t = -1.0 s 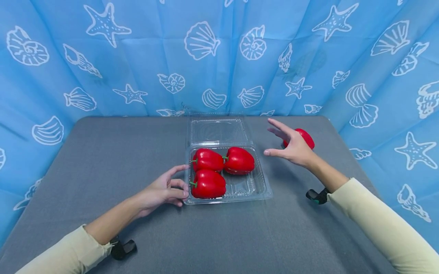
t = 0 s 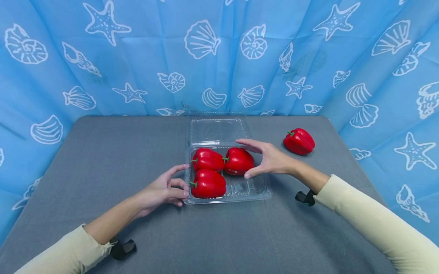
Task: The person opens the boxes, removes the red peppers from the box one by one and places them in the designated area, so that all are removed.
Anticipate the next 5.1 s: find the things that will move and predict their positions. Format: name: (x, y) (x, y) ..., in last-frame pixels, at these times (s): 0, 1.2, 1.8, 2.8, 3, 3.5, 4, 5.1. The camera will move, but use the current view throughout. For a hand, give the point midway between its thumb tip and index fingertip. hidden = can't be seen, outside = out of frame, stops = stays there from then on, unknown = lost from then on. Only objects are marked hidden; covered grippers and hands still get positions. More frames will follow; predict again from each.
red bell pepper: (239, 161) (238, 164) (240, 165) (257, 149) (265, 152) (283, 149) (292, 152) (291, 157)
right hand: (244, 158) (242, 162) (242, 163) (262, 149) (269, 150) (288, 147) (298, 148) (297, 154)

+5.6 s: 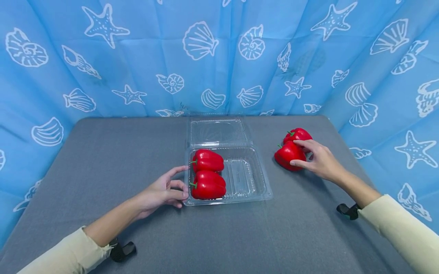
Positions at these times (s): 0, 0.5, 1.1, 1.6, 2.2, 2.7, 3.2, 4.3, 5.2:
right hand: (298, 153) (299, 151) (281, 142) (246, 155) (227, 179) (218, 183) (215, 184) stops

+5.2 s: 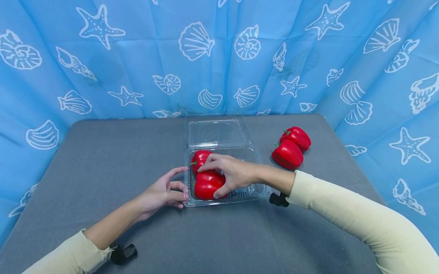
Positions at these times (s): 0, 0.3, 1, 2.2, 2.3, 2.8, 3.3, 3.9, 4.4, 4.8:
red bell pepper: (211, 185) (216, 184) (242, 171) (314, 140) (318, 140) (330, 147) (328, 154) stops
right hand: (211, 185) (216, 183) (245, 170) (321, 139) (326, 139) (339, 145) (338, 151) (335, 154) (339, 150) (342, 137)

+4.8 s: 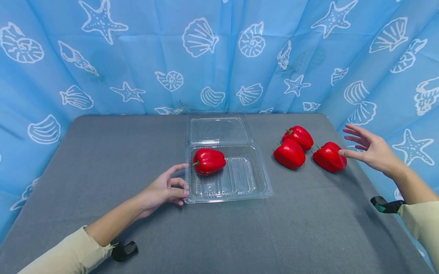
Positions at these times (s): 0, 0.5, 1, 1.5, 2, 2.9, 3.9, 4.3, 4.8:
right hand: (346, 138) (323, 130) (281, 132) (252, 145) (226, 155) (215, 161) (213, 162) (213, 163) (221, 160)

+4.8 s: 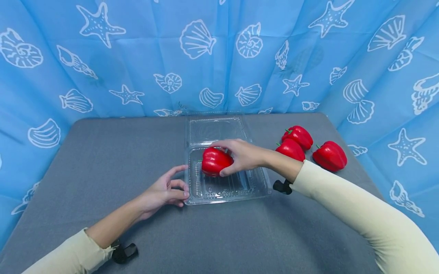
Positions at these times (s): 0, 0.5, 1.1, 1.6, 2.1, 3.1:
red bell pepper: (217, 161) (235, 157) (255, 160) (277, 163) (306, 161) (326, 171)
right hand: (220, 161) (238, 157) (258, 160) (282, 164) (311, 162) (333, 170)

